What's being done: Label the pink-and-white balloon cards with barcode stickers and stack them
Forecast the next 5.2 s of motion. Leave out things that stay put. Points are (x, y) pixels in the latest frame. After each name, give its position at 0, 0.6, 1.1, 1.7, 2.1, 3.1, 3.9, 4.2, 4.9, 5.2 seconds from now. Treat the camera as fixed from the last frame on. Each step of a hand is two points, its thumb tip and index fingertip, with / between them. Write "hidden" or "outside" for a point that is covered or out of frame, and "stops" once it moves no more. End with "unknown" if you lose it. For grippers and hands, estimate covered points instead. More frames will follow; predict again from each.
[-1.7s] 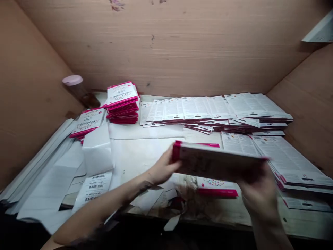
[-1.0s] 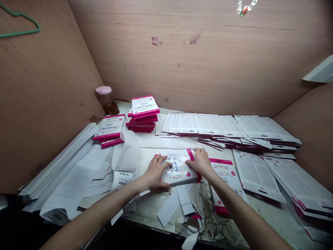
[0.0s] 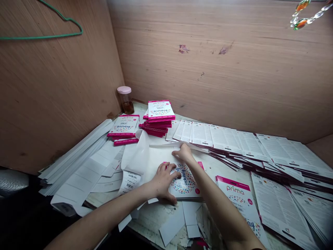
white paper strip: (190, 215) (179, 149) (180, 155) (180, 168) (181, 171) (184, 183) (182, 177) (181, 177) (180, 176) (180, 175)
left hand: (178, 208)/(181, 177) (178, 208)/(181, 177) (177, 206)/(180, 177) (176, 204)/(182, 171) (176, 203)/(183, 171) (177, 204)/(183, 177) (172, 204)/(181, 176) (180, 192)/(180, 176) (179, 192)/(180, 174) (178, 189)/(181, 173)
right hand: (175, 147)/(179, 146) (176, 146)/(184, 150) (189, 167)/(187, 167) (191, 190)/(185, 189) (195, 222)/(190, 216) (186, 181)/(188, 185) (182, 180)/(184, 182) (184, 178)/(184, 180) (155, 216)/(153, 223) (186, 194)/(187, 194)

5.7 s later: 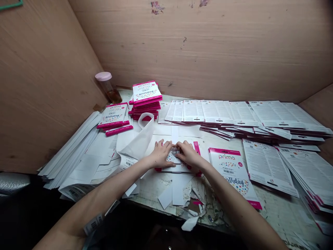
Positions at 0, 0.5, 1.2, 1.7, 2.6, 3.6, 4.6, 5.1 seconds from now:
stack of pink-and-white balloon cards: (178, 157) (178, 158) (176, 165) (193, 182) (224, 162) (235, 176) stops
stack of pink-and-white balloon cards: (267, 167) (267, 167) (267, 167) (267, 167) (267, 167) (268, 160) (215, 205) (209, 211)
barcode sticker: (176, 151) (175, 156) (174, 162) (189, 161) (226, 159) (233, 174) stops
left hand: (175, 167)/(175, 147) (175, 167)/(175, 142) (166, 155)/(161, 139) (173, 181)/(170, 166) (207, 187)/(202, 180) (210, 180)/(208, 177) (190, 189)/(186, 183) (184, 183)/(186, 177)
right hand: (177, 154)/(176, 150) (174, 150)/(178, 140) (195, 165)/(199, 160) (210, 187)/(212, 176) (240, 170)/(236, 160) (297, 187)/(271, 163) (262, 175)/(256, 159) (270, 185)/(262, 172)

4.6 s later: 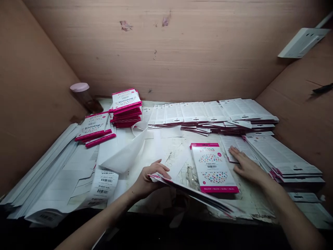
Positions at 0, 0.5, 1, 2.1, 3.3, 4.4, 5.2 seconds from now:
stack of pink-and-white balloon cards: (193, 194) (190, 202) (190, 199) (158, 162) stops
white paper strip: hidden hidden hidden (159, 202) (154, 166) (160, 168) (158, 163)
long barcode sticker sheet: (116, 163) (116, 163) (116, 163) (82, 158) (57, 177) stops
left hand: (169, 184)/(167, 180) (167, 181)/(168, 175) (167, 183)/(167, 171) (99, 150)/(96, 142) (154, 178)/(155, 162) (154, 179)/(159, 161) (154, 181)/(158, 156)
right hand: (235, 162)/(229, 149) (240, 169)/(233, 159) (210, 216)/(208, 192) (170, 157)/(171, 151) (157, 153)/(155, 156) (164, 204)/(156, 198) (159, 156)/(160, 157)

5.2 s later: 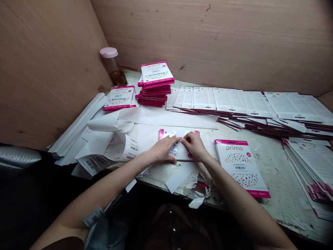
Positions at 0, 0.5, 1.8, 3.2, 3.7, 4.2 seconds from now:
stack of pink-and-white balloon cards: (180, 146) (185, 144) (178, 145) hidden hidden (282, 176)
left hand: (175, 163)/(182, 140) (175, 156)/(177, 146) (174, 162)/(179, 150) outside unknown
right hand: (183, 140)/(184, 142) (159, 169)/(153, 164) (182, 135)/(185, 133) (163, 132)/(161, 131) (137, 160)/(139, 160) (92, 155)/(111, 160)

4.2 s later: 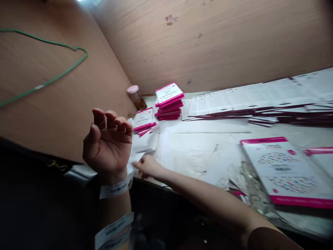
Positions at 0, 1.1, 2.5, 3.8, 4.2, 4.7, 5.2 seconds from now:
stack of pink-and-white balloon cards: hidden outside (258, 166) (232, 174) (233, 179) (213, 159) (214, 159)
white paper strip: hidden (210, 164) (209, 195) stops
long barcode sticker sheet: (143, 151) hidden (143, 159) stops
left hand: (101, 122)/(112, 113) (214, 167)/(205, 155) (228, 171)/(221, 155) (211, 172)/(206, 157) (207, 168)/(202, 163) (200, 175)/(206, 156) (202, 176)/(207, 156)
right hand: (130, 165)/(143, 168) outside (287, 189)/(285, 172) outside/(300, 185) (260, 194)/(262, 184) (228, 158)/(234, 151) (215, 129)/(217, 123)

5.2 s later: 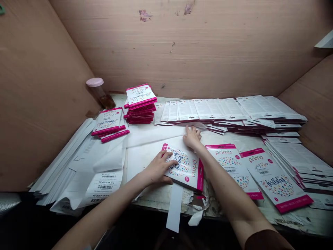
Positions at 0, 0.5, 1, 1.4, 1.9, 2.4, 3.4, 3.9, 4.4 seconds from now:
white paper strip: (175, 206) (173, 208) (172, 200) (175, 198) (180, 175) (180, 169) (182, 171) (180, 173) hidden
barcode sticker: hidden hidden hidden hidden hidden hidden (154, 249) (182, 159) hidden
left hand: (171, 186)/(177, 164) (174, 185)/(177, 164) (173, 186)/(177, 164) (175, 183)/(181, 160) (176, 175)/(182, 162) (176, 168)/(182, 157) (179, 172)/(181, 154) stops
right hand: (186, 136)/(187, 130) (179, 141)/(189, 134) (186, 140)/(185, 143) (178, 180)/(176, 171) (183, 173)/(181, 176) (182, 159)/(184, 163) (166, 221)/(165, 225) (182, 156)/(185, 157) (182, 162)/(186, 149)

